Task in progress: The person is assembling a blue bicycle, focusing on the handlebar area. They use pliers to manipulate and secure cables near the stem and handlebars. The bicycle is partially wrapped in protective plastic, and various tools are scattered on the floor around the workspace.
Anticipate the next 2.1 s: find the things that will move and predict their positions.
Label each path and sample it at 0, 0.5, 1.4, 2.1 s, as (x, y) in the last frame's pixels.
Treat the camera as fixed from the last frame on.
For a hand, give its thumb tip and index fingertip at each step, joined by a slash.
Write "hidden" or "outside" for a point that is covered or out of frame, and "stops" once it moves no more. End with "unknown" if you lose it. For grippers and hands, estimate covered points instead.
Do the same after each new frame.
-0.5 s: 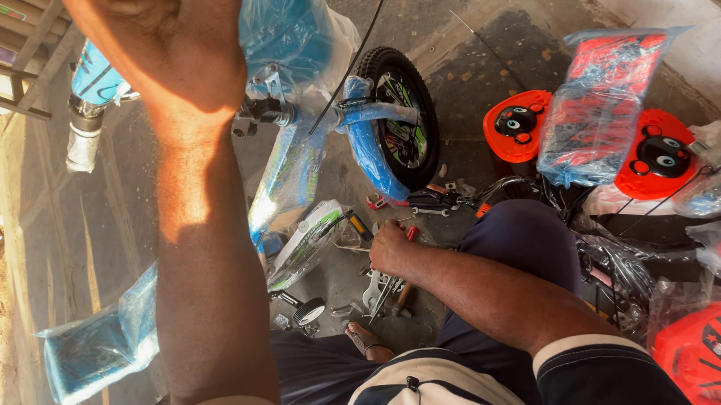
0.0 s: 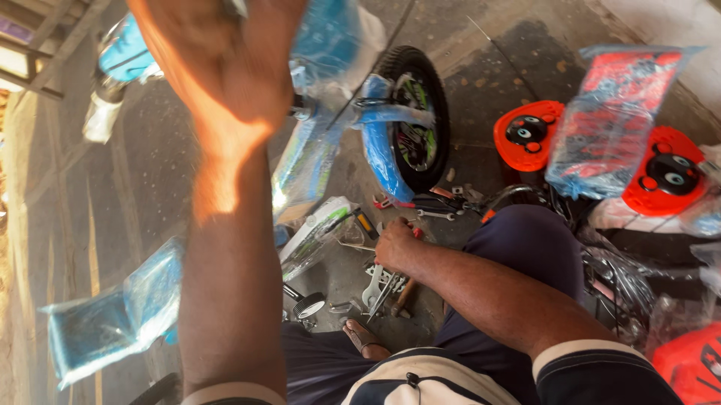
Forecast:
red-handled pliers: (376, 247) (379, 248) (381, 239) (390, 235)
right hand: (380, 264)/(393, 249) (384, 261)/(397, 245) (400, 229)/(409, 217) (429, 86)/(433, 87)

